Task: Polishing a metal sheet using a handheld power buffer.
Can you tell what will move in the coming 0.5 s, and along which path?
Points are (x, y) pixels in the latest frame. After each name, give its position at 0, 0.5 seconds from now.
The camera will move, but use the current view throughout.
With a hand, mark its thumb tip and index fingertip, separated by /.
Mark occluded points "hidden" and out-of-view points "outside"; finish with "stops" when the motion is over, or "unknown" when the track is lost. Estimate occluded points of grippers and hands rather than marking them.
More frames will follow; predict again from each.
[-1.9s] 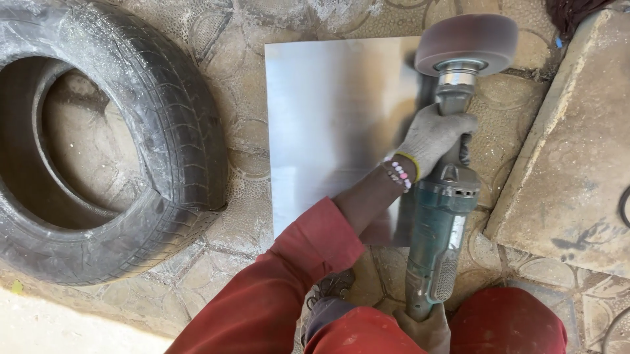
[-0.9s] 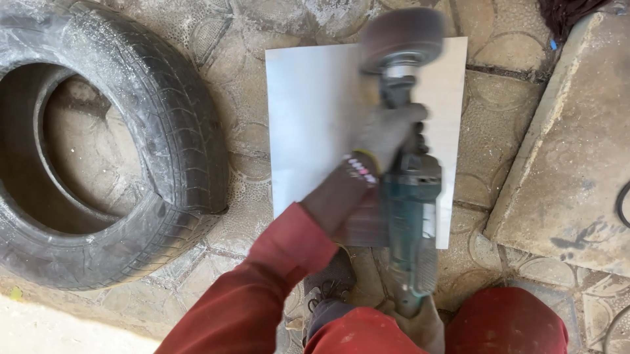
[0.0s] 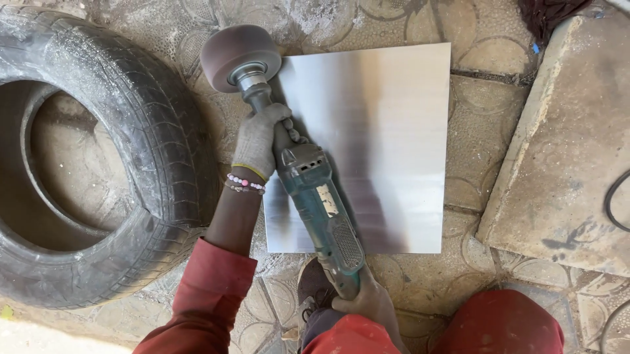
teal power buffer with abrasive wheel: (304, 169) (440, 183)
left hand: (291, 112)/(287, 116) (459, 118)/(454, 116)
right hand: (345, 305)/(367, 279) (404, 316)/(424, 306)

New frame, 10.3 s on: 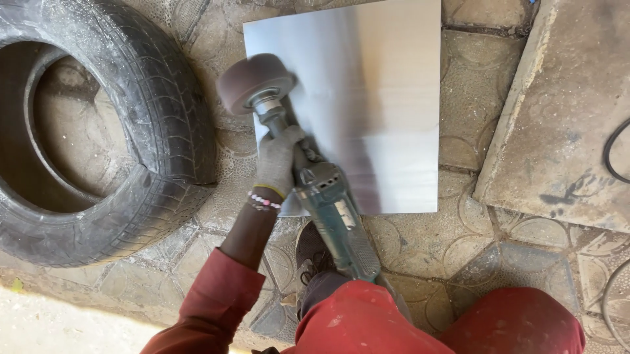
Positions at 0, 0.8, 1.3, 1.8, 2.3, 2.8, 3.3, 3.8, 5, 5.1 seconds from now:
teal power buffer with abrasive wheel: (322, 187) (362, 194) (331, 203) (349, 228) (390, 342) outside outside outside hidden outside
square shiny metal sheet: (348, 112) (348, 112) (348, 112) (354, 117) (362, 140) (303, 103) (215, 235) (194, 235) (144, 200) (144, 200)
left hand: (304, 134)/(301, 134) (362, 133)/(359, 133) (319, 147)/(314, 157) (330, 167)/(327, 174) (339, 249)/(344, 265) outside outside outside outside outside

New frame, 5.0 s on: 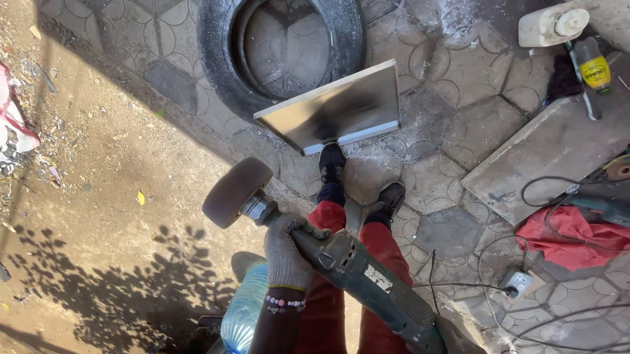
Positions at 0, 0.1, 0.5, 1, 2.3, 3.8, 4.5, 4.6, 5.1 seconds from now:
teal power buffer with abrasive wheel: (343, 260) (348, 265) (380, 260) (416, 184) (443, 109) (390, 110) (390, 108) (394, 106) (439, 100)
left hand: (309, 233)/(314, 232) (305, 227)/(313, 231) (348, 228)/(344, 226) (407, 118)/(396, 120) (433, 59)/(428, 62) (375, 64)/(374, 69) (373, 67)/(375, 72) (378, 65)/(378, 69) (433, 60)/(432, 64)

